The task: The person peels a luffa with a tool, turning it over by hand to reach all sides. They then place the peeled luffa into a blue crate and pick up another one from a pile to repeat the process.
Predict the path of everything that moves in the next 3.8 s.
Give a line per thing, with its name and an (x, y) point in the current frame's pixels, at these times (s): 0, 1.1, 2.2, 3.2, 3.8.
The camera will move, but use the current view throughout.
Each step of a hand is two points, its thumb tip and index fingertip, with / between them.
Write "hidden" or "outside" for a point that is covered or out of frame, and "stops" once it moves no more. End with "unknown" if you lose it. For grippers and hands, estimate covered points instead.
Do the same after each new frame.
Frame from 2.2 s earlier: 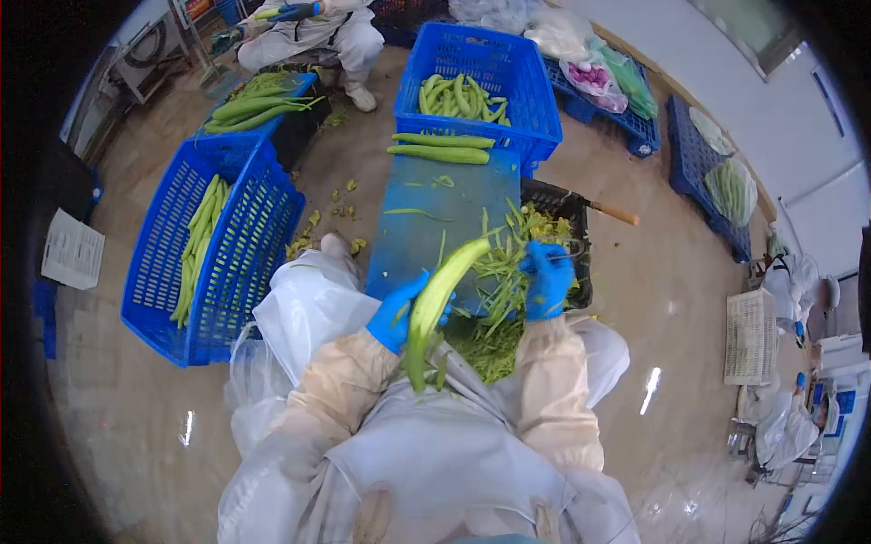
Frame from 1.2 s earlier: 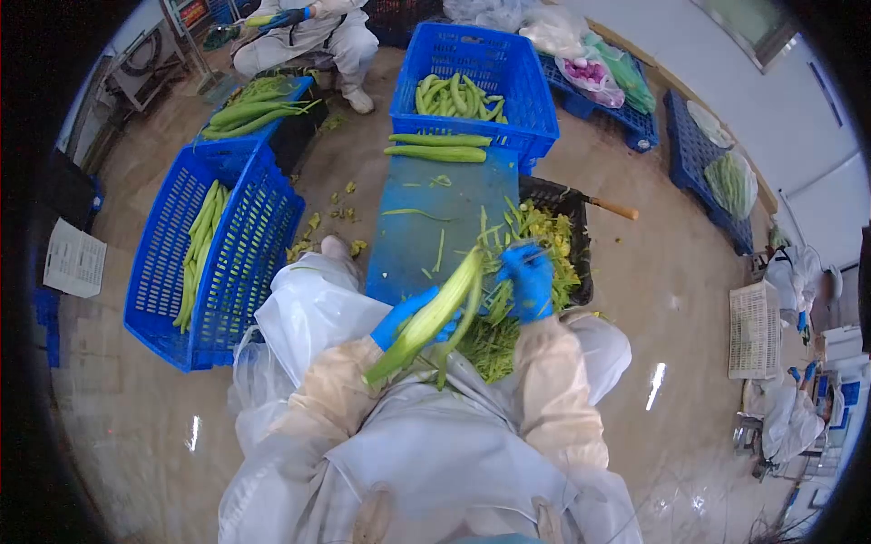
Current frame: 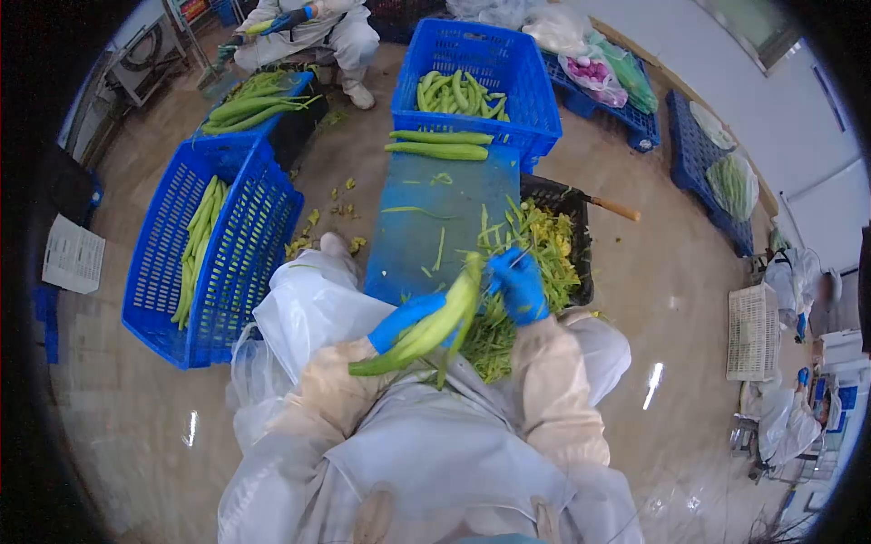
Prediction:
long green luffa: (435, 326) (431, 291) (431, 302) (448, 337) (464, 329)
metal peeler: (508, 264) (462, 301) (498, 274) (532, 252) (541, 245)
left hand: (437, 300)/(456, 304) (424, 262)/(451, 269) (423, 267)/(444, 268) (460, 307)/(480, 305) (459, 322)/(476, 296)
right hand: (489, 263)/(496, 265) (456, 309)/(462, 303) (483, 280)/(490, 280) (511, 258)/(519, 261) (520, 250)/(528, 254)

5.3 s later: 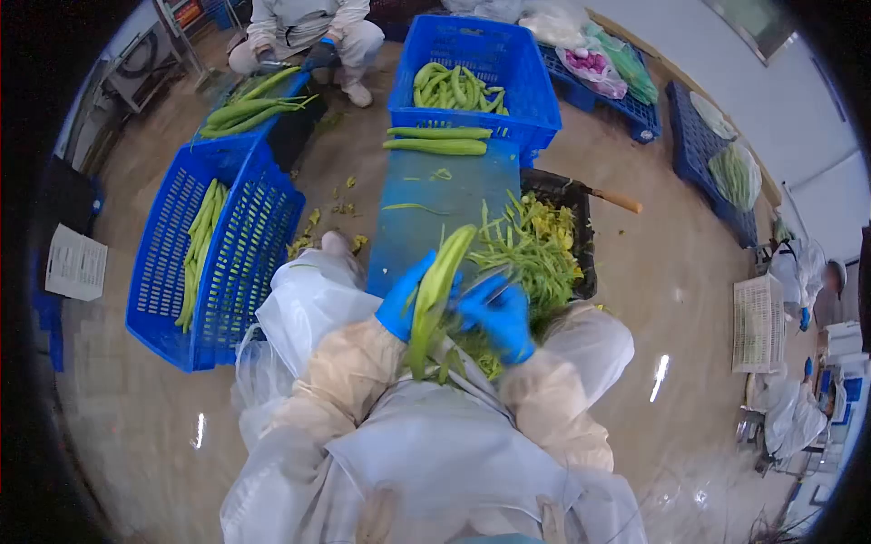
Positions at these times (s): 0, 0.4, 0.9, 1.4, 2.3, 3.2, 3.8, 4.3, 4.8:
long green luffa: (431, 295) (436, 304) (436, 305) (443, 303) (430, 238) (500, 323) (474, 320) (469, 310) (456, 301)
metal peeler: (485, 287) (557, 241) (551, 247) (547, 246) (508, 284) (578, 232) (561, 259) (539, 265) (520, 264)
left hand: (430, 259)/(456, 266) (437, 272)/(464, 283) (436, 269)/(462, 280) (441, 276)/(463, 286) (416, 236)/(428, 211) (494, 345)/(514, 289) (473, 335)/(492, 288) (463, 319)/(481, 298) (448, 300)/(463, 276)
right hand: (467, 296)/(477, 294) (531, 237)/(536, 244) (511, 255)/(520, 258) (527, 242)/(533, 248) (512, 274)/(509, 281) (559, 230)/(562, 233) (536, 271)/(544, 271) (523, 275)/(529, 277) (507, 273)/(514, 273)

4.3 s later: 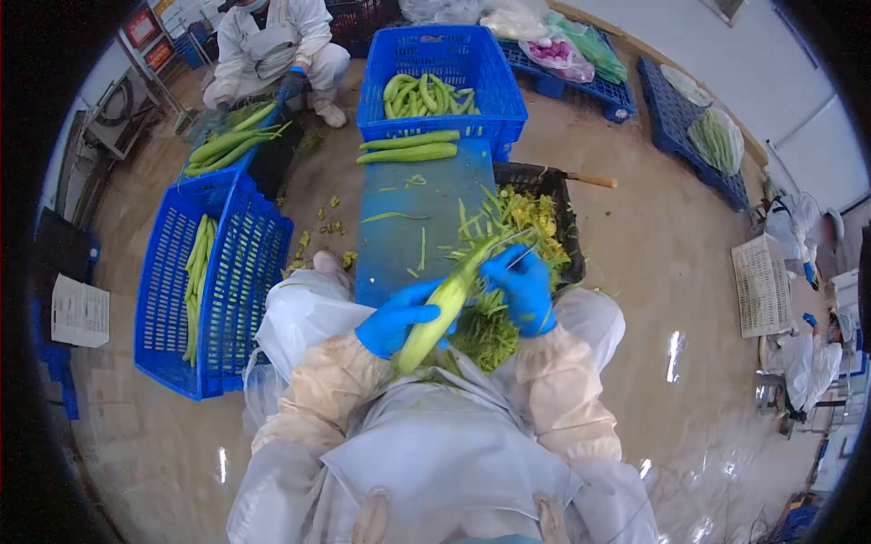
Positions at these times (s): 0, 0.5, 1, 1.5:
long green luffa: (445, 303) (432, 297) (421, 298) (421, 298)
metal peeler: (509, 250) (490, 252) stops
left hand: (438, 312)/(458, 291) (422, 296)/(438, 273) (408, 288)/(432, 281) (410, 285)/(433, 276)
right hand: (494, 263)/(501, 264) (478, 263)/(486, 262) (473, 263)/(483, 259) (470, 264)/(479, 259)

